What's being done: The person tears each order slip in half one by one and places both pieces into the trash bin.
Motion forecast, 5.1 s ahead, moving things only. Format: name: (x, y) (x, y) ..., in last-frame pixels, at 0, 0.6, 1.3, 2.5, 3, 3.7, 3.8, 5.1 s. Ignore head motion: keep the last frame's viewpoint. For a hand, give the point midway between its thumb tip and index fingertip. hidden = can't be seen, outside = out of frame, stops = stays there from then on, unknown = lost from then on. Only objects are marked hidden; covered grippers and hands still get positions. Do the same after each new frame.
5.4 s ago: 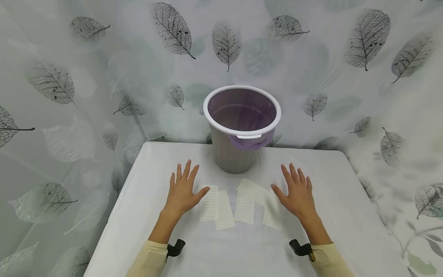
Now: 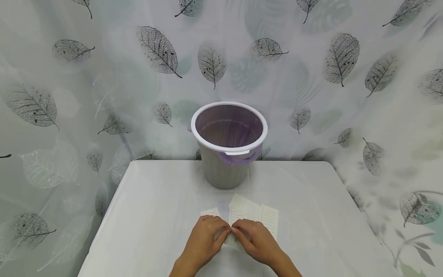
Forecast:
white paper order slip: (230, 237) (232, 233) (233, 230) (233, 229) (235, 226) (238, 225) (240, 225) (257, 208)
left hand: (233, 232) (234, 227) (232, 223) (231, 220) (230, 218) (228, 217) (227, 216) (204, 198)
right hand: (233, 231) (233, 226) (235, 221) (237, 216) (240, 213) (244, 211) (245, 211) (259, 196)

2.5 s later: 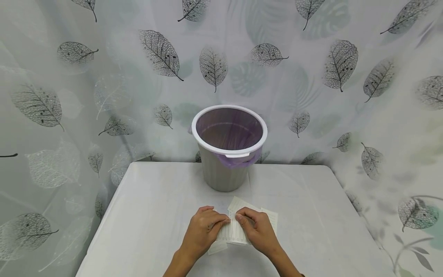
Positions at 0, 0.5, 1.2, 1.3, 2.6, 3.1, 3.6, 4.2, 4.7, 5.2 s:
white paper order slip: (233, 231) (234, 228) (238, 227) (239, 227) (257, 210) (264, 192) (266, 174) (261, 157) (249, 143) (245, 137)
torn half of white order slip: hidden hidden hidden hidden (203, 212) (198, 197) (197, 182) (201, 163) (205, 144) (210, 138)
left hand: (231, 222) (229, 220) (227, 218) (226, 218) (204, 199) (197, 184) (195, 171) (196, 153) (199, 132) (204, 127)
right hand: (237, 218) (239, 215) (244, 213) (244, 213) (259, 198) (268, 180) (271, 164) (267, 145) (255, 131) (251, 126)

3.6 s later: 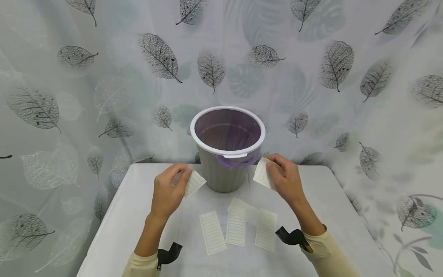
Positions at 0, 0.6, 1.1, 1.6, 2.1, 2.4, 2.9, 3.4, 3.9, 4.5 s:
white paper order slip: (262, 173) (258, 156) (246, 143) (242, 137) (239, 134) (238, 135) hidden hidden hidden hidden
torn half of white order slip: (195, 182) (198, 163) (202, 144) (207, 138) (214, 135) (217, 136) (221, 145) hidden hidden hidden
left hand: (193, 170) (194, 153) (196, 133) (202, 128) (209, 125) (214, 127) (219, 132) (214, 136) (205, 150) (198, 171)
right hand: (268, 163) (264, 145) (251, 131) (249, 126) (245, 125) (243, 127) (240, 133) (241, 134) (252, 140) (259, 162)

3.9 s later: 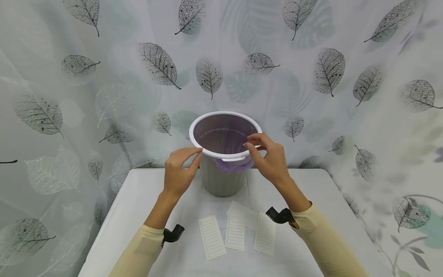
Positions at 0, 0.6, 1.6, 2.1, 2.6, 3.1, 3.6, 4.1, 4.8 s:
left hand: (203, 153) (196, 174) (200, 196) (204, 208) (205, 215) (210, 222) (213, 227) (212, 228) (216, 221)
right hand: (249, 142) (256, 164) (246, 194) (243, 205) (242, 215) (241, 218) (240, 223) (239, 225) (230, 223)

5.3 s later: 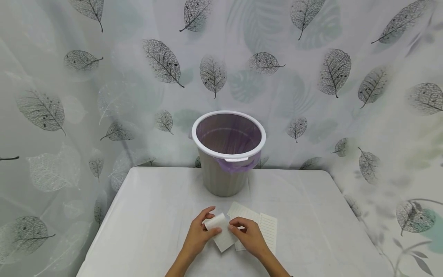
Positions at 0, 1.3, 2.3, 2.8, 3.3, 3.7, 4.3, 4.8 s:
white paper order slip: (221, 232) (229, 246) (229, 241) (229, 240) (229, 239) (229, 239) stops
left hand: (220, 219) (229, 235) (227, 230) (227, 227) stops
right hand: (230, 226) (227, 235) (229, 229) (230, 227) stops

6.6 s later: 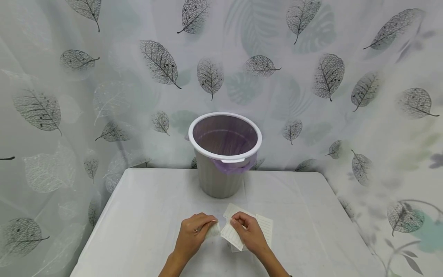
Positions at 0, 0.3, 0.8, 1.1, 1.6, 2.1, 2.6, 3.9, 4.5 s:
white paper order slip: (232, 235) (232, 235) (232, 234) (235, 233) (237, 223) (237, 204) (242, 180) (231, 138) (230, 143)
torn half of white order slip: (213, 229) (214, 228) (213, 228) (209, 226) (206, 216) (210, 200) (207, 176) (215, 138) (217, 141)
left hand: (218, 222) (218, 221) (216, 220) (212, 216) (207, 208) (206, 194) (201, 169) (213, 129) (219, 136)
right hand: (232, 222) (232, 222) (233, 222) (236, 220) (239, 208) (241, 192) (247, 168) (237, 128) (235, 134)

